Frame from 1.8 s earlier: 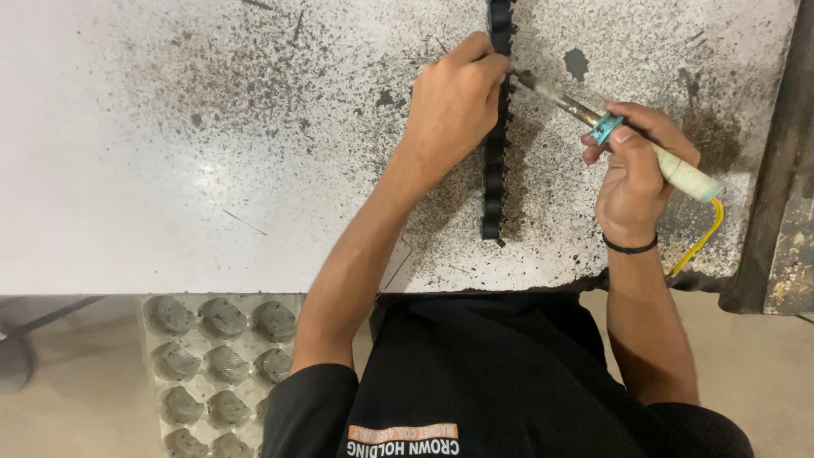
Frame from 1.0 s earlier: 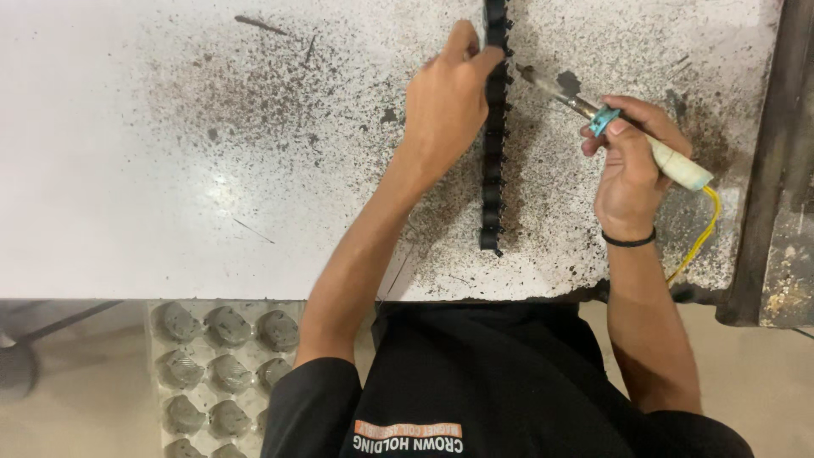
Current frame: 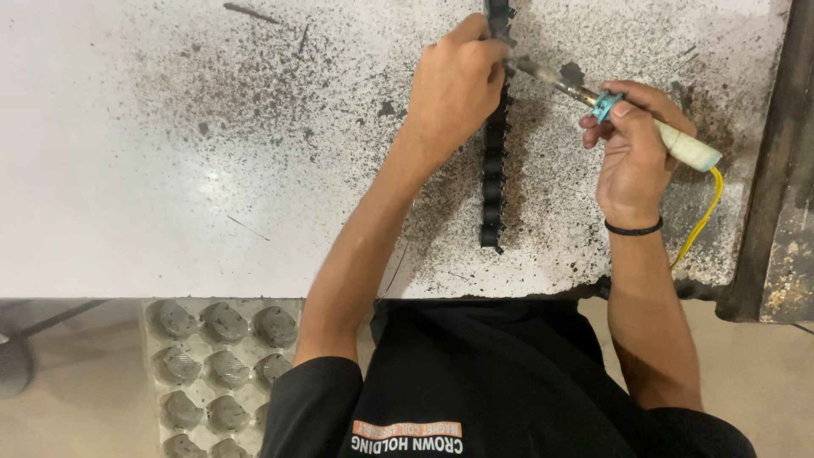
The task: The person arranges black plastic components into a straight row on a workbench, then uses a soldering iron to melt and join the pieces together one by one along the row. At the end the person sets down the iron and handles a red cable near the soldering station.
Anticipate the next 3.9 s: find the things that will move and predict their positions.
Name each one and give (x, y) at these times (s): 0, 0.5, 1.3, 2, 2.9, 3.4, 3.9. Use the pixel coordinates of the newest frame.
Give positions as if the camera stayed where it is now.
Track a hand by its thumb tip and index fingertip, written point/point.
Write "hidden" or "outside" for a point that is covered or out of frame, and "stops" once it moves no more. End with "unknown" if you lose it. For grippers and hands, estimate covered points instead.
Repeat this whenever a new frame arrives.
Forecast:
soldering iron with cream handle, teal collar and yellow cord: (623, 116) (625, 114) (628, 89) (618, 84) (620, 85) (613, 86) (615, 61)
thin solder wire: (507, 57) (509, 49) (397, 201) (400, 197) (394, 250) (407, 200) hidden
left hand: (495, 62)/(502, 57) (493, 59)/(500, 52) outside (491, 27)/(497, 22) stops
right hand: (625, 107)/(614, 90) (626, 109)/(616, 90) (634, 82)/(624, 61) (623, 80)/(612, 62) (625, 78)/(617, 62) (621, 79)/(608, 65) (616, 55)/(612, 36)

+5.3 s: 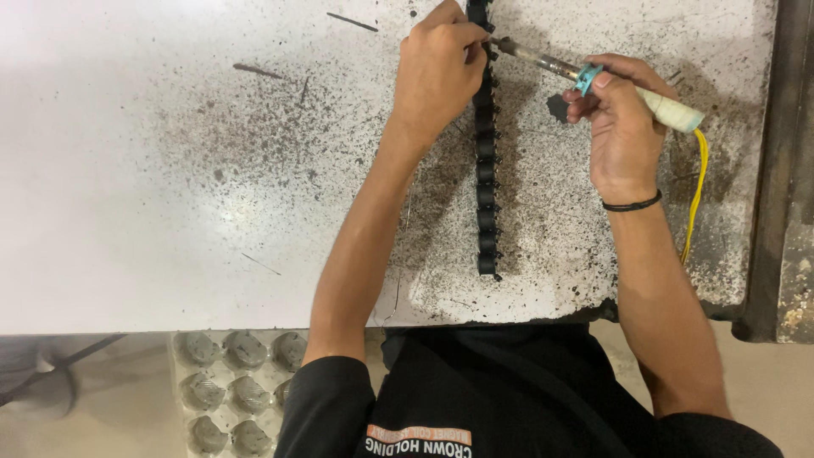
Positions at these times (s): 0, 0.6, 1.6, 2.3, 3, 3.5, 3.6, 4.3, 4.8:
soldering iron with cream handle, teal collar and yellow cord: (603, 85) (600, 86) (594, 63) (598, 63) (601, 63) (610, 60) (641, 41) (595, 41) (598, 45)
thin solder wire: (408, 219) (410, 211) (387, 270) (390, 273) (409, 202) (404, 218) (422, 198) (409, 149) (383, 281)
left hand: (477, 44)/(482, 35) (476, 39)/(480, 36) (461, 14)/(475, 0) (476, 13)/(479, 12) (475, 14)/(481, 10) (483, 5)/(481, 5) outside/(481, 5) (463, 0)/outside outside
right hand: (606, 78)/(596, 63) (602, 80)/(594, 60) (595, 57)/(589, 37) (599, 59)/(591, 39) (602, 56)/(596, 40) (614, 53)/(603, 38) (645, 36)/(640, 14) (597, 35)/(591, 15) (600, 37)/(592, 18)

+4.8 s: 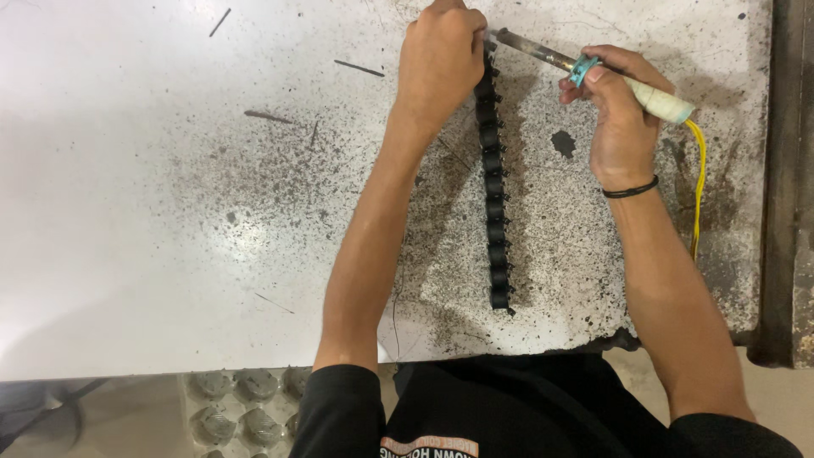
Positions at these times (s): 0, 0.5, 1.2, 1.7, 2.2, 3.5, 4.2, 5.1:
soldering iron with cream handle, teal collar and yellow cord: (596, 76) (597, 79) (601, 72) (609, 59) outside outside stops
soldering iron with blue and cream taped handle: hidden hidden hidden hidden outside outside (647, 303) (716, 377)
thin solder wire: (394, 312) (418, 195) (416, 194) (400, 315) (426, 395) (607, 394) (642, 331) (509, 302)
left hand: (478, 32)/(478, 31) (477, 31)/(480, 30) (477, 28)/(479, 30) outside (354, 298)/(347, 268) (595, 388)/(613, 390) (637, 331)/(651, 329) (490, 303)/(504, 295)
right hand: (598, 71)/(590, 53) (600, 72)/(591, 54) (603, 67)/(596, 48) (615, 55)/(609, 37) outside outside (645, 348)/(683, 339) (744, 394)/(726, 370)

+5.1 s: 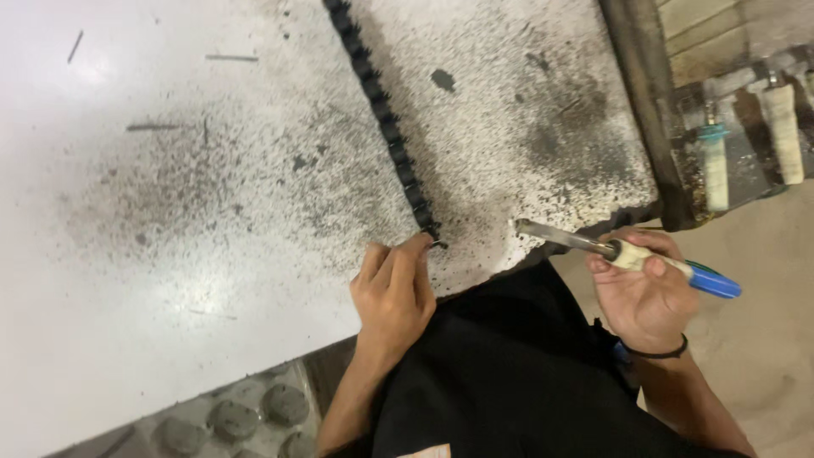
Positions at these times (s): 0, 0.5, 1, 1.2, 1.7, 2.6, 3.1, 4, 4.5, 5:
soldering iron with blue and cream taped handle: (632, 257) (612, 306) (596, 311) (590, 311) (597, 280) (569, 291) (589, 289) (585, 260) (565, 253) (575, 223)
thin solder wire: (432, 244) (341, 343) (349, 338) (356, 333) (416, 247) (437, 235) (436, 239) (434, 216) (431, 208) (410, 180)
left hand: (418, 253)/(424, 237) (417, 272)/(423, 250) (428, 276)/(435, 254) (434, 279)/(441, 255) (404, 269)/(400, 247) (421, 255)/(425, 232) (422, 259)/(422, 235) (415, 238)/(418, 214) (423, 235)/(425, 208) (385, 199)/(397, 173)
right hand: (657, 262)/(638, 248) (583, 302)/(593, 276) (567, 309)/(579, 285) (559, 309)/(572, 283) (583, 281)/(596, 257) (547, 308)/(548, 289) (573, 291)/(580, 262) (567, 263)/(578, 239) (557, 274)/(557, 252) (560, 230)/(579, 204)

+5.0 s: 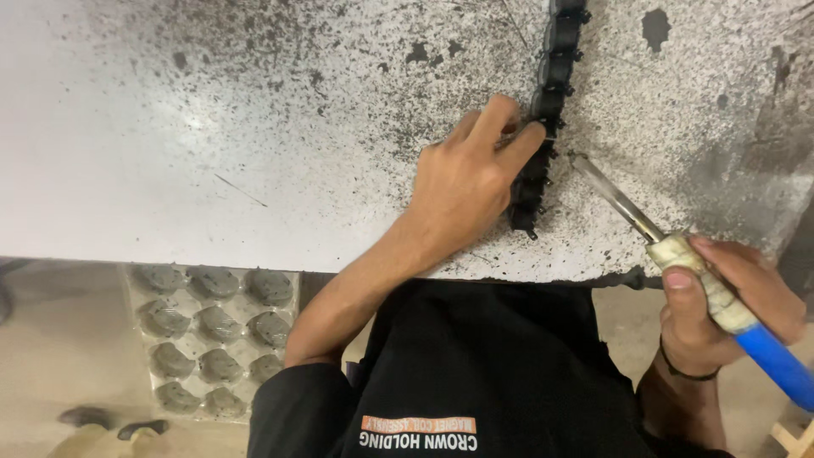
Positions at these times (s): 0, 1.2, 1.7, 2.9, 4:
soldering iron with blue and cream taped handle: (689, 270) (715, 240) (702, 234) (727, 193) (748, 152)
thin solder wire: (549, 139) (571, 125) (562, 120) (580, 89) (588, 47)
left hand: (503, 145)/(540, 122) (504, 121)/(542, 103) (522, 122)/(541, 116) (538, 96)/(555, 83) (543, 59)/(565, 40)
right hand: (673, 272)/(706, 253) (709, 251)/(750, 232) (684, 235)/(716, 216) (716, 195)/(758, 178) (739, 147)/(764, 130)

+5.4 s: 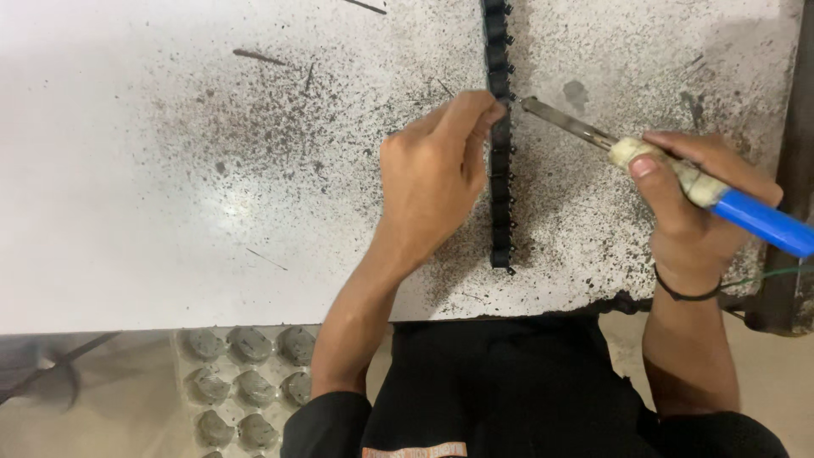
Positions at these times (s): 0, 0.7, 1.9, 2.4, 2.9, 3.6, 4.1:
soldering iron with blue and cream taped handle: (661, 170) (637, 163) (654, 146) (652, 124) (669, 113) (657, 98) (659, 70)
thin solder wire: (507, 104) (511, 99) (506, 97) (511, 95) (393, 286) (404, 287) (405, 289)
left hand: (479, 121)/(486, 115) (485, 113)/(500, 96) (482, 104)/(492, 95) (486, 104)/(495, 97) (470, 66)/(486, 42) (491, 79)/(500, 71) (498, 61)/(502, 52)
right hand: (637, 155)/(651, 137) (605, 153)/(618, 130) (632, 140)/(641, 117) (621, 118)/(632, 91) (654, 96)/(656, 86) (643, 92)/(646, 79) (643, 62)/(641, 51)

